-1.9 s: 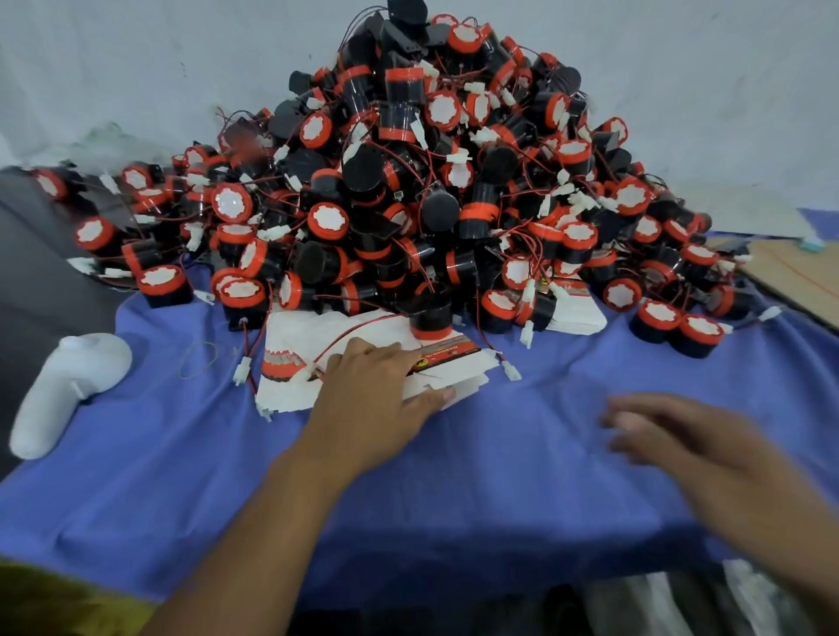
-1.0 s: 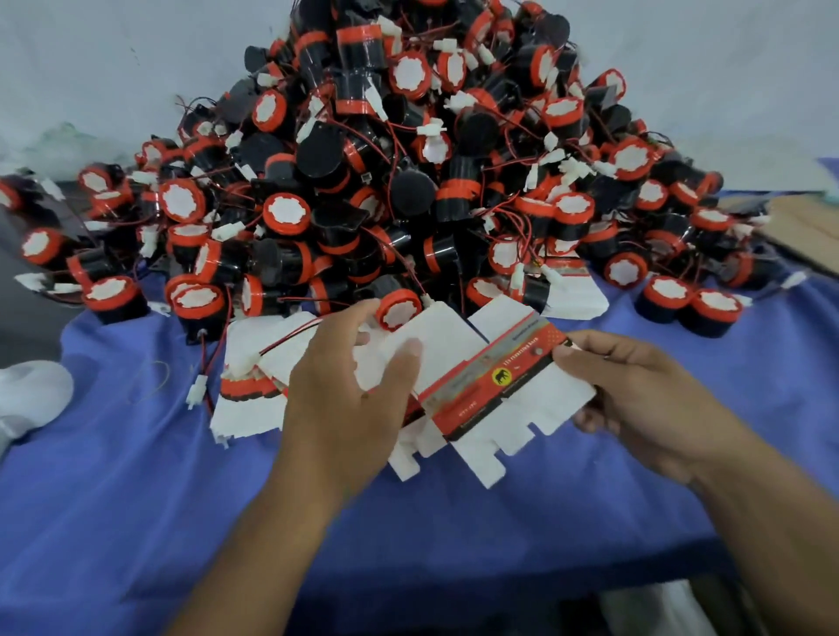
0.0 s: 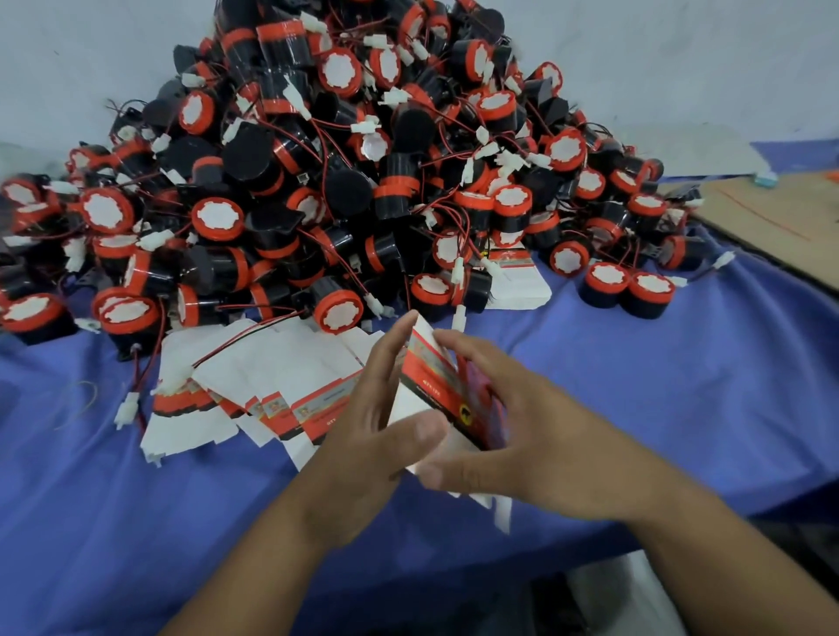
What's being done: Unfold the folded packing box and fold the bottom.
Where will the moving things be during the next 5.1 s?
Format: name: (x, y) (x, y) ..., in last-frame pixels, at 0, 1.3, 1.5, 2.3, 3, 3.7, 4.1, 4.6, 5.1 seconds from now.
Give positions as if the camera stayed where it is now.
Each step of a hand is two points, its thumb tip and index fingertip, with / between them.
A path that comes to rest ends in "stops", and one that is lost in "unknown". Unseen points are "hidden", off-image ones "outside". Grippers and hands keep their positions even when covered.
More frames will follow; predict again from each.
red and white packing box: (448, 400) (439, 364) (451, 368) (469, 395) (464, 396) (450, 395) (426, 397) (481, 438) (471, 411)
left hand: (465, 437)/(431, 315) (402, 360)/(392, 320) (433, 374)/(410, 316) (490, 446)/(435, 327) (437, 395)/(453, 348) (455, 458)/(447, 333) (419, 391)/(430, 341) (494, 522)/(454, 322) (495, 458)/(419, 301)
right hand: (421, 467)/(418, 333) (472, 415)/(462, 282) (458, 371)/(468, 293) (465, 391)/(455, 320) (448, 373)/(445, 325) (446, 383)/(431, 330) (430, 394)/(425, 311) (476, 423)/(433, 387) (487, 314)/(435, 361)

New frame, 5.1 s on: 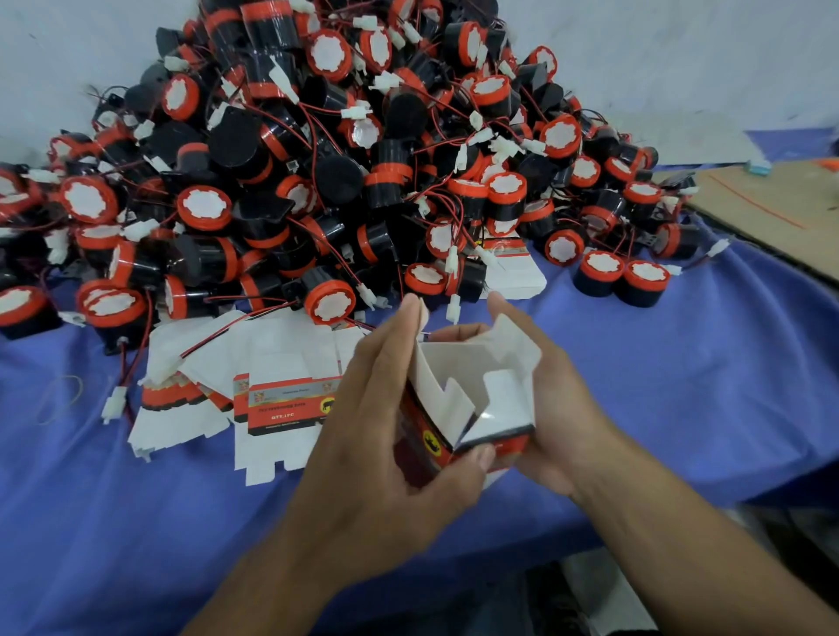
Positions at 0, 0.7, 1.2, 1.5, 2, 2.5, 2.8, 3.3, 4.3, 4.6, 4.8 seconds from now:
red and white packing box: (465, 400) (425, 381) (428, 388) (426, 393) (432, 397) (418, 374) (423, 370) (425, 372) (432, 378) (438, 385) (453, 406)
left hand: (490, 447)/(411, 288) (441, 395)/(425, 334) (464, 414)/(415, 327) (463, 415)/(414, 328) (470, 417)/(420, 325) (456, 391)/(394, 316) (465, 408)/(379, 299) (447, 424)/(413, 324) (426, 422)/(411, 401) (425, 434)/(402, 388) (443, 460)/(403, 362)
right hand: (482, 302)/(429, 350) (460, 304)/(402, 310) (436, 375)/(408, 304) (444, 384)/(410, 309) (433, 370)/(415, 299) (431, 354)/(407, 311) (433, 352)/(419, 290) (432, 421)/(421, 310) (455, 376)/(490, 381) (472, 308)/(483, 271) (460, 344)/(469, 263)

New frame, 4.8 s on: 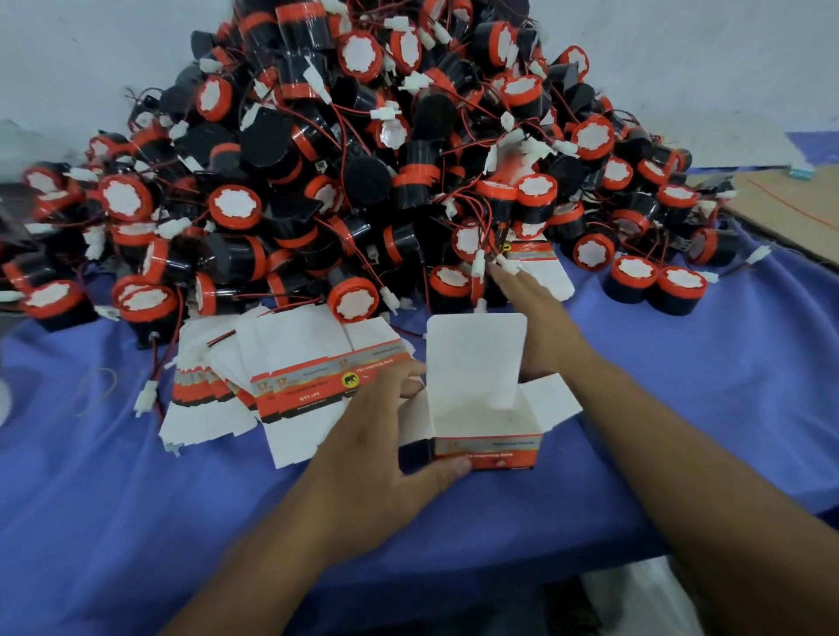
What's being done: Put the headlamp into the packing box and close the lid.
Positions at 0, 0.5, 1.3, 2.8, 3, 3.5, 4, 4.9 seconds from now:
red and white packing box: (482, 413) (491, 417) (489, 411) (478, 410) (474, 410) (466, 400) (473, 403) (462, 392)
black and red headlamp: (493, 286) (493, 288) (585, 205) (510, 397) (500, 383) (488, 400) (494, 407) hidden
left hand: (471, 467)/(432, 366) (485, 474)/(453, 389) (485, 470)/(452, 389) (474, 452)/(456, 374) (473, 446)/(453, 369) (415, 384)/(411, 347) (442, 407)/(457, 416) (441, 397)/(449, 372)
right hand: (486, 348)/(497, 266) (468, 336)/(482, 264) (609, 182)/(548, 218) (521, 420)/(464, 366) (517, 405)/(467, 366) (483, 413)/(468, 415) (482, 336)/(472, 331) (448, 399)/(459, 430)

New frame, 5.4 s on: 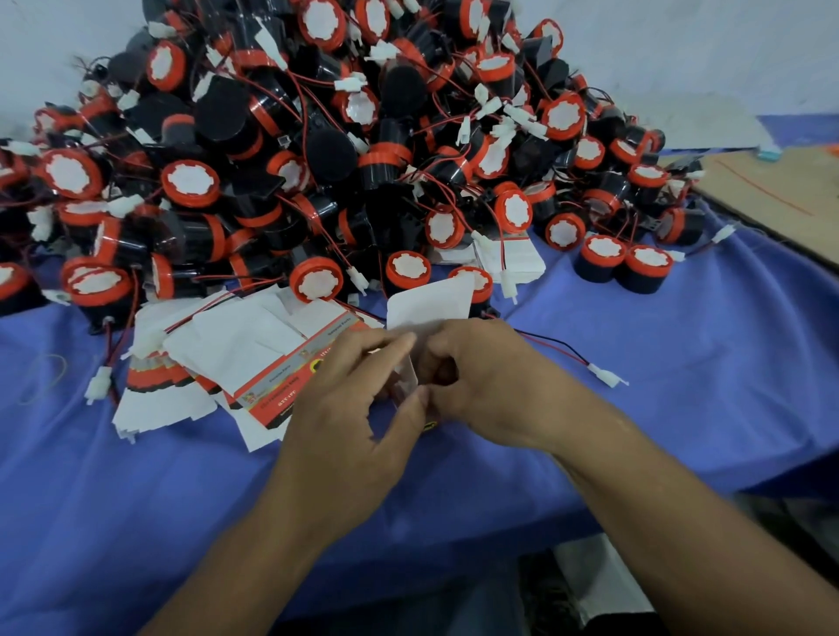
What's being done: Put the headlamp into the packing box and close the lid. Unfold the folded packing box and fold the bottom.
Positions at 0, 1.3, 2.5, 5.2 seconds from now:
red and white packing box: (426, 367) (423, 363) (442, 389) hidden
left hand: (422, 385)/(410, 333) (412, 393)/(404, 353) (400, 385)/(430, 341) unknown
right hand: (420, 399)/(436, 401) (415, 384)/(414, 392) (459, 410)/(430, 352) unknown

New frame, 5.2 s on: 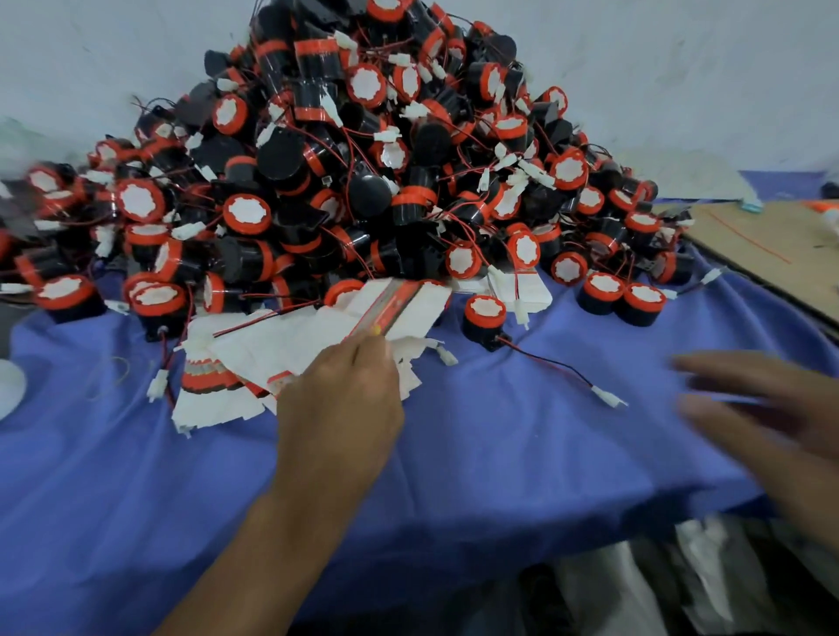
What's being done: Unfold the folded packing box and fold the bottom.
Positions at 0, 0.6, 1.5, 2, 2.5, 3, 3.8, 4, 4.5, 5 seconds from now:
red and white packing box: hidden (443, 328) (473, 364) (483, 356) (450, 371) (438, 385) (467, 387) (467, 388) (428, 395) (463, 389)

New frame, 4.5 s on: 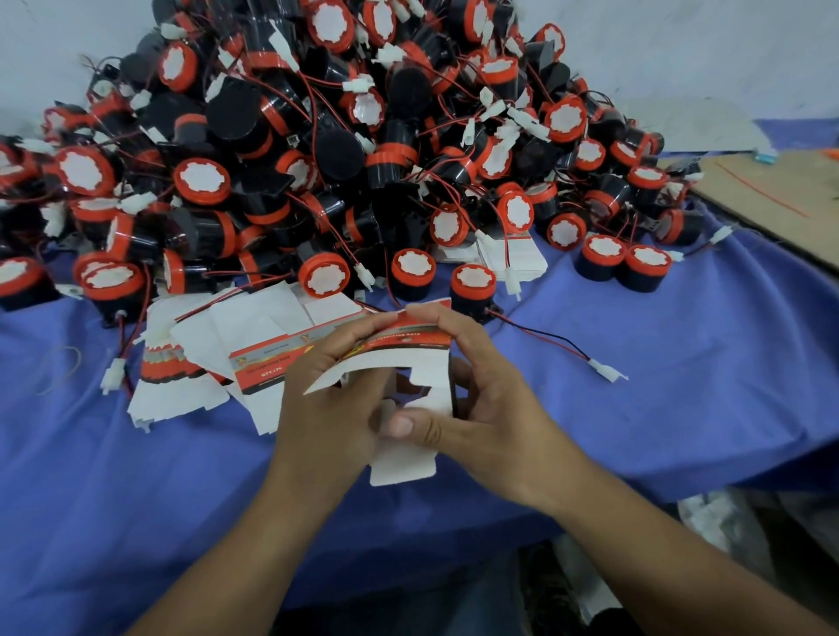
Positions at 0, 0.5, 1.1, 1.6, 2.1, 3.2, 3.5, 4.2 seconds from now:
red and white packing box: (400, 380) (436, 374) (447, 368) (469, 361) (462, 385) (434, 371) (434, 369) (427, 368)
left hand: (390, 370)/(417, 329) (455, 398)/(422, 294) (437, 388)/(442, 293) (480, 398)/(463, 299) (477, 437)/(459, 318) (458, 385)/(417, 311) (456, 384)/(413, 308) (452, 389)/(410, 312)
right hand: (389, 408)/(400, 312) (429, 394)/(428, 311) (452, 365)/(457, 283) (477, 318)/(447, 295) (463, 349)/(443, 302) (432, 353)/(422, 299) (438, 358)/(428, 296) (431, 353)/(445, 272)

